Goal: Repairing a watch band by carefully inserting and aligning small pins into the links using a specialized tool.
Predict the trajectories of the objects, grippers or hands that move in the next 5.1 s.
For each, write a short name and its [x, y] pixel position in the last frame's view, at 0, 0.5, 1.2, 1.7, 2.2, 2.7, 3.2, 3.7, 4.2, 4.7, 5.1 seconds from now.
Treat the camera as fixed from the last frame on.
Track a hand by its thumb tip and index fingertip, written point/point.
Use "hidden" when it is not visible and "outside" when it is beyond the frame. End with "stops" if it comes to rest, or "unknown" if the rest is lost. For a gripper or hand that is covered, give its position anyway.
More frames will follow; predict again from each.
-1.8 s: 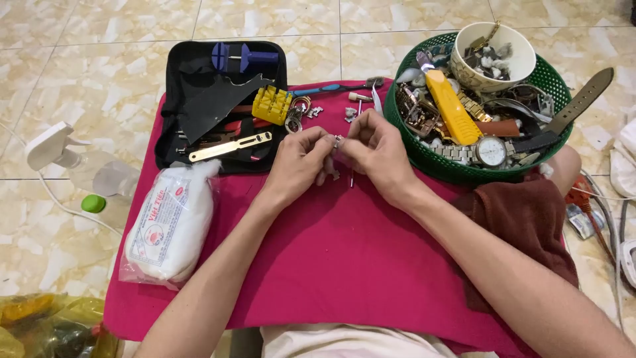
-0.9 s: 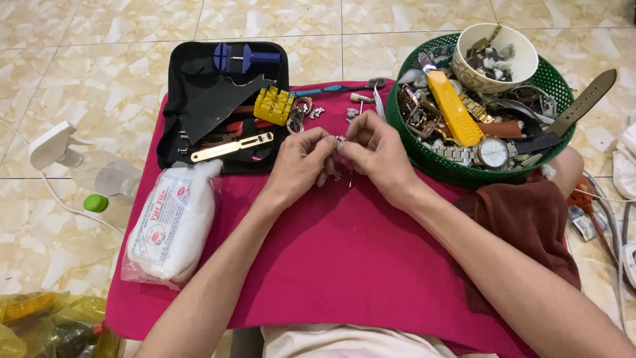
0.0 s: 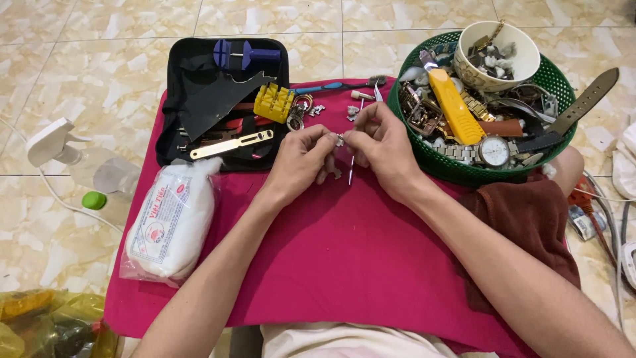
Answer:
right hand: [348, 136]/[355, 124] [343, 140]/[352, 130] [343, 140]/[352, 133] [351, 131]/[360, 124] [347, 136]/[356, 128] [342, 144]/[353, 137] [342, 146]/[353, 136] [340, 148]/[353, 139] [341, 142]/[359, 136] [344, 136]/[361, 134] [341, 141]/[356, 137]

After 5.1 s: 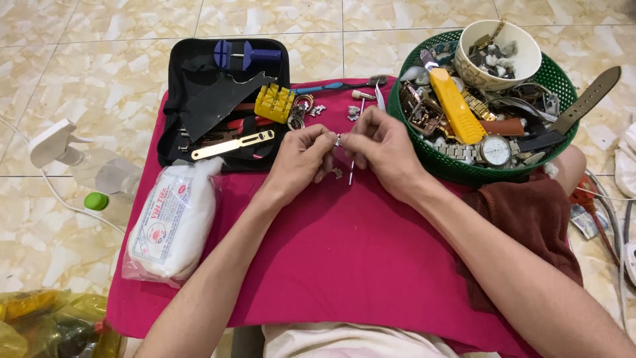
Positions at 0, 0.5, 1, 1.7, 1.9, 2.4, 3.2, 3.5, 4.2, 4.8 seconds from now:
right hand: [342, 140]/[356, 137] [351, 132]/[362, 126] [344, 142]/[350, 134] [348, 137]/[347, 127] [346, 142]/[338, 126] [344, 146]/[340, 129] [344, 144]/[340, 135] [346, 144]/[349, 133] [340, 148]/[347, 140] [342, 145]/[350, 133]

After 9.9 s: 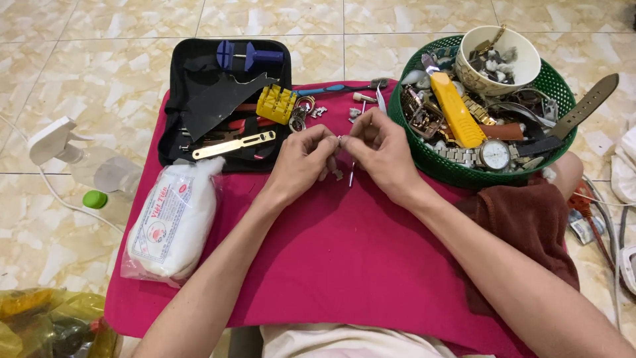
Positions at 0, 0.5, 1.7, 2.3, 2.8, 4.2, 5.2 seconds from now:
left hand: [332, 143]/[340, 156] [333, 144]/[339, 158] [331, 142]/[338, 153] [331, 138]/[339, 150] [329, 138]/[338, 150] [335, 141]/[342, 126] [332, 136]/[339, 124]
right hand: [343, 142]/[351, 135] [345, 143]/[351, 138] [349, 138]/[357, 130] [346, 136]/[352, 128] [349, 139]/[345, 138] [347, 142]/[339, 146] [348, 138]/[344, 141]

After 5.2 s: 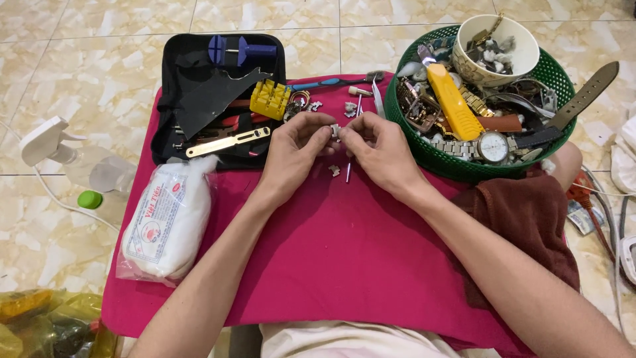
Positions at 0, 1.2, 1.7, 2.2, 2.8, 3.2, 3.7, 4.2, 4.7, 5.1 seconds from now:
left hand: [327, 130]/[335, 118] [334, 141]/[339, 123] stops

